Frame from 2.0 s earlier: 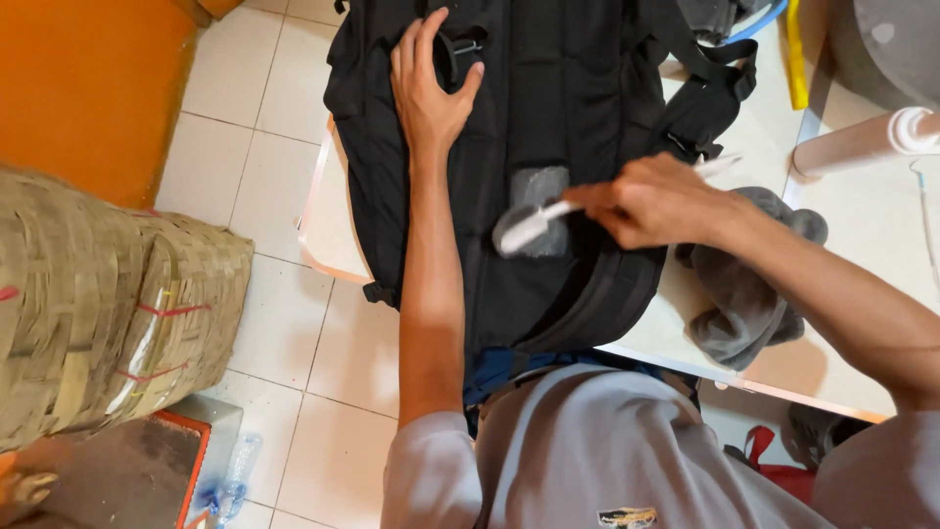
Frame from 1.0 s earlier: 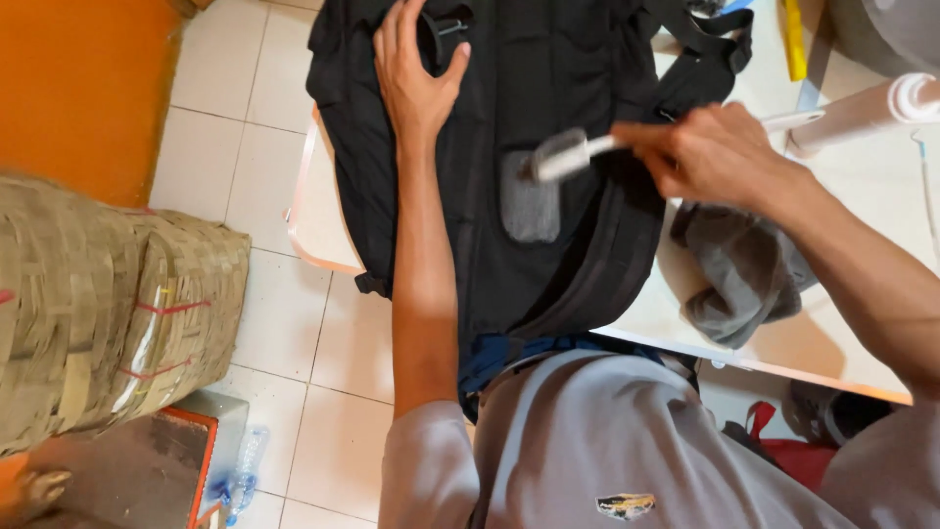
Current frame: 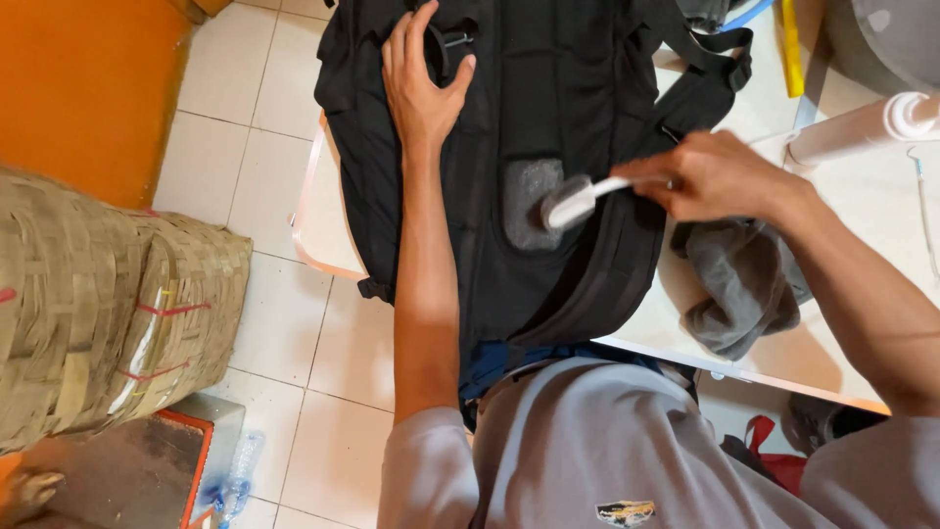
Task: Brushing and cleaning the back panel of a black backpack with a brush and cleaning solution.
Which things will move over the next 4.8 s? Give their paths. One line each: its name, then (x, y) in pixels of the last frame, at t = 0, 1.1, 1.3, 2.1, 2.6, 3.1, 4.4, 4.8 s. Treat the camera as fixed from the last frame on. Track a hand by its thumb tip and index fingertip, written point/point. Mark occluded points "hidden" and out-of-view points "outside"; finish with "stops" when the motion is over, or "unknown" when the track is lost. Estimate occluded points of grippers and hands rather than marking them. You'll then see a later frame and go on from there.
white-handled scrub brush with gray pad: (634, 181) (641, 155) (618, 194) (586, 187) (592, 150) (612, 160) (607, 146) (592, 189)
right hand: (657, 177)/(617, 161) (663, 160)/(625, 143) (640, 187)/(596, 174) (589, 186)/(556, 180) (586, 174)/(559, 163) (614, 172)/(580, 164) (595, 168)/(581, 154) (589, 184)/(572, 182)

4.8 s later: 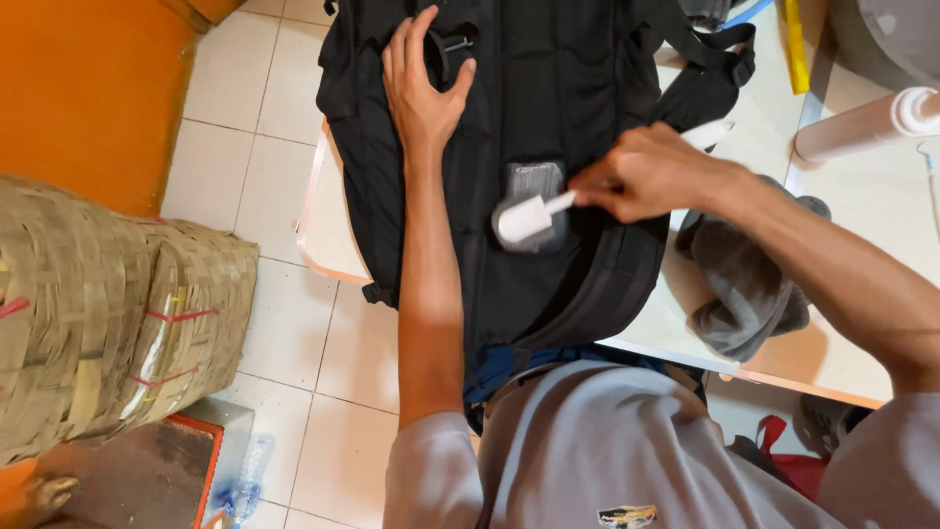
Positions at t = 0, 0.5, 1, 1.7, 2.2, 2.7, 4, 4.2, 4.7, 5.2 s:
white-handled scrub brush with gray pad: (596, 188) (612, 199) (625, 176) (614, 152) (595, 192) (595, 208) (624, 154) (634, 130) (601, 141) (601, 143)
right hand: (593, 183)/(577, 181) (603, 194)/(592, 189) (615, 184)/(604, 175) (613, 162)/(594, 157) (588, 189)/(557, 182) (587, 198)/(560, 195) (614, 172)/(591, 164) (622, 152)/(598, 141) (581, 157)/(563, 149) (585, 158)/(567, 150)

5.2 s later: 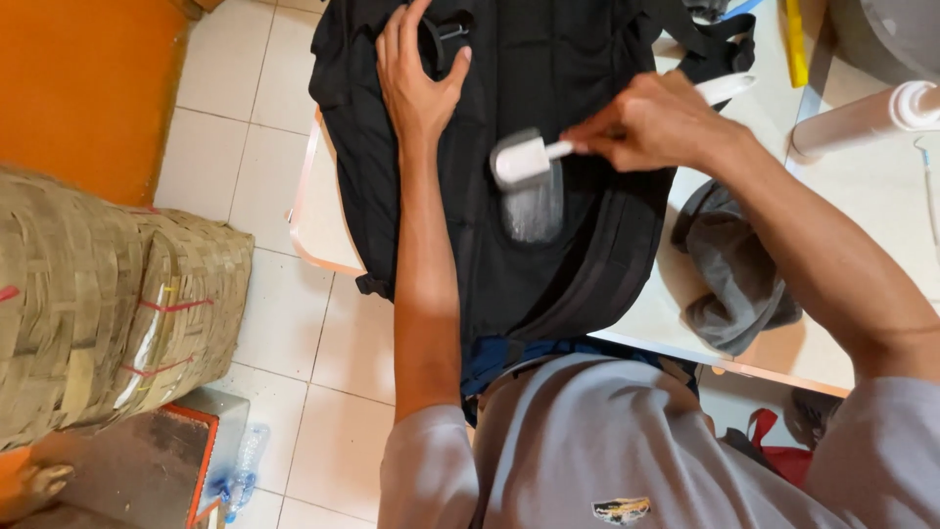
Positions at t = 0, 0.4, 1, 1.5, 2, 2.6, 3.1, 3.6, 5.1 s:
white-handled scrub brush with gray pad: (599, 137) (595, 191) (600, 168) (588, 207) (592, 170) (606, 196) (625, 175) (691, 79) (939, 183)
gray cleaning cloth: (733, 270) (733, 270) (733, 270) (733, 270) (733, 270) (733, 270) (733, 270) (733, 270) (768, 241)
right hand: (583, 152)/(565, 143) (577, 180)/(558, 174) (580, 170)/(562, 163) (579, 193)/(562, 188) (586, 176)/(569, 170) (602, 189)/(585, 180) (611, 174)/(594, 167) (675, 78)/(667, 53) (714, 284)/(753, 217)

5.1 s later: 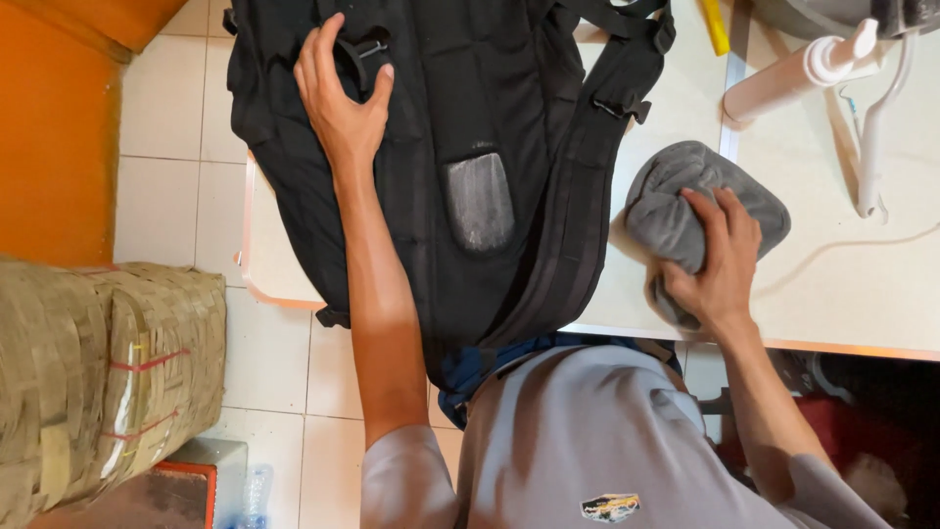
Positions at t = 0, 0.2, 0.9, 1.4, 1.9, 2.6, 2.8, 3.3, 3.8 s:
gray cleaning cloth: (699, 223) (710, 194) (522, 233) (487, 250) (464, 194) (489, 243) (543, 116) (533, 196) (505, 244)
right hand: (665, 266)/(690, 195) (719, 189)/(746, 157) (520, 228)/(515, 201) (517, 295)/(484, 272) (481, 250)/(456, 210) (502, 263)/(501, 242) (569, 126)/(553, 72) (549, 182)/(522, 145) (510, 242)/(490, 218)

